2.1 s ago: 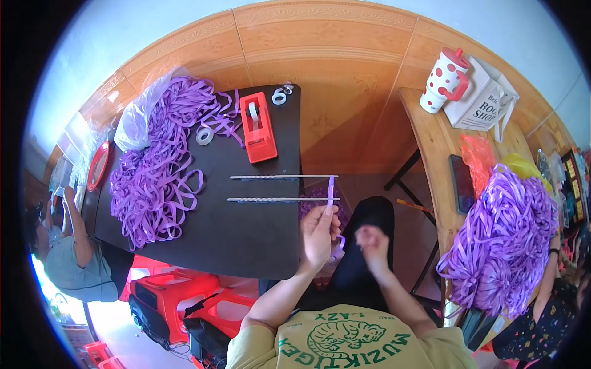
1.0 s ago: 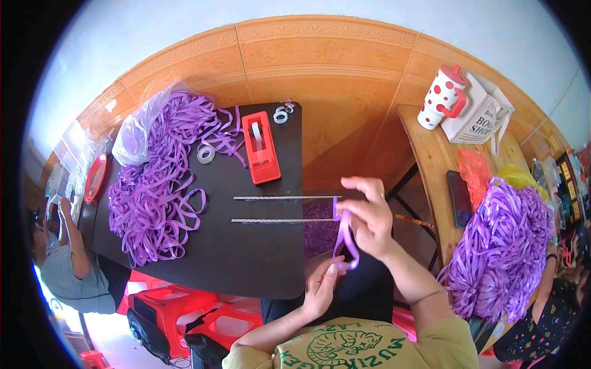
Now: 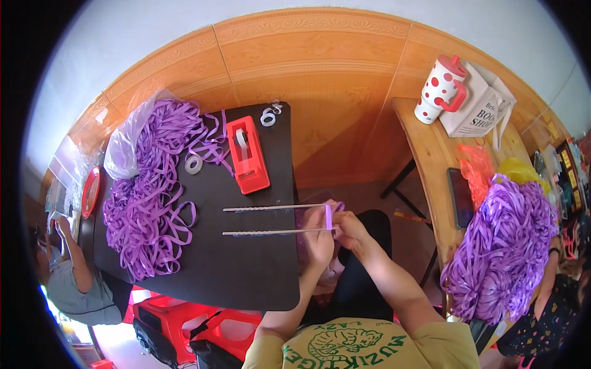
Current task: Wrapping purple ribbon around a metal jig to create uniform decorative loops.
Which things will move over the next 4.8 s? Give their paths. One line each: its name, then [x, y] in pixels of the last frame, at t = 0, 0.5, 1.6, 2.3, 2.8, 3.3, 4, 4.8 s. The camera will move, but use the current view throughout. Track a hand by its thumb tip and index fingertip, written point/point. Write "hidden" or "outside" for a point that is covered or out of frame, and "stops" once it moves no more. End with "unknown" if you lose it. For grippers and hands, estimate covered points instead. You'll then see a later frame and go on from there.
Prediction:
purple ribbon strip: [329, 217] [328, 223] [329, 228] [330, 229] [328, 230] [330, 235] [328, 204] [326, 214]
left hand: [329, 215]/[331, 203] [332, 255]/[337, 253] [332, 277]/[330, 282] [326, 283]/[327, 284] [328, 287]/[322, 291] [323, 278]/[327, 273] [324, 223]/[322, 213] [328, 220]/[332, 214]
right hand: [327, 217]/[325, 215] [343, 254]/[341, 256] [333, 255]/[329, 253] [331, 262]/[326, 260] [331, 272]/[324, 269] [333, 284]/[331, 280] [324, 174]/[326, 174] [330, 226]/[327, 228]

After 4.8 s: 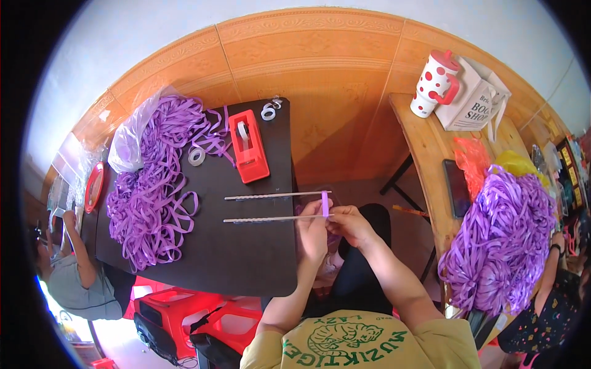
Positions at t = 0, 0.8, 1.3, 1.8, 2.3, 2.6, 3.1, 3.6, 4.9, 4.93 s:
purple ribbon strip: [325, 205] [324, 206] [327, 207] [326, 209] [331, 217] [332, 218] [333, 221] [327, 209] [325, 204] [325, 204]
left hand: [327, 209]/[330, 204] [322, 217]/[327, 208] [312, 214]/[331, 213] [306, 211]/[335, 210] [312, 210]/[338, 207] [315, 212]/[334, 206] [318, 213]/[335, 211] [310, 211]/[329, 212] [318, 202]/[321, 203] [318, 202]/[321, 203]
right hand: [329, 216]/[326, 218] [327, 228]/[324, 233] [328, 226]/[323, 230] [295, 166]/[291, 164] [251, 144]/[255, 149] [251, 159]/[252, 164] [271, 168]/[276, 170] [337, 196]/[340, 201] [335, 203]/[330, 204] [335, 204]/[329, 204]

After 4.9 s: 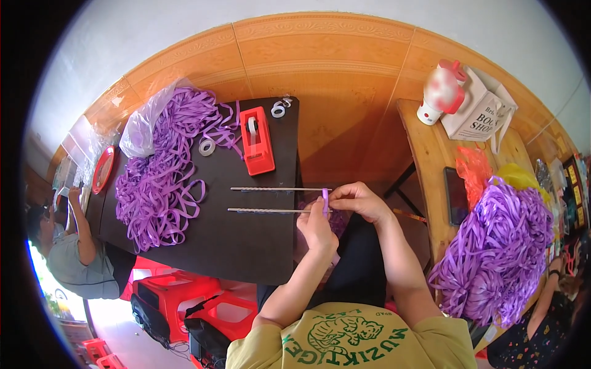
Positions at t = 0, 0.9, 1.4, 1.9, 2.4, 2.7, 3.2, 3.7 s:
right hand: [334, 202]/[329, 202] [335, 203]/[330, 201] [321, 204]/[317, 203] [331, 179]/[323, 178] [319, 198]/[320, 200] [320, 199]/[321, 200] [322, 200]/[322, 200] [331, 200]/[331, 201]

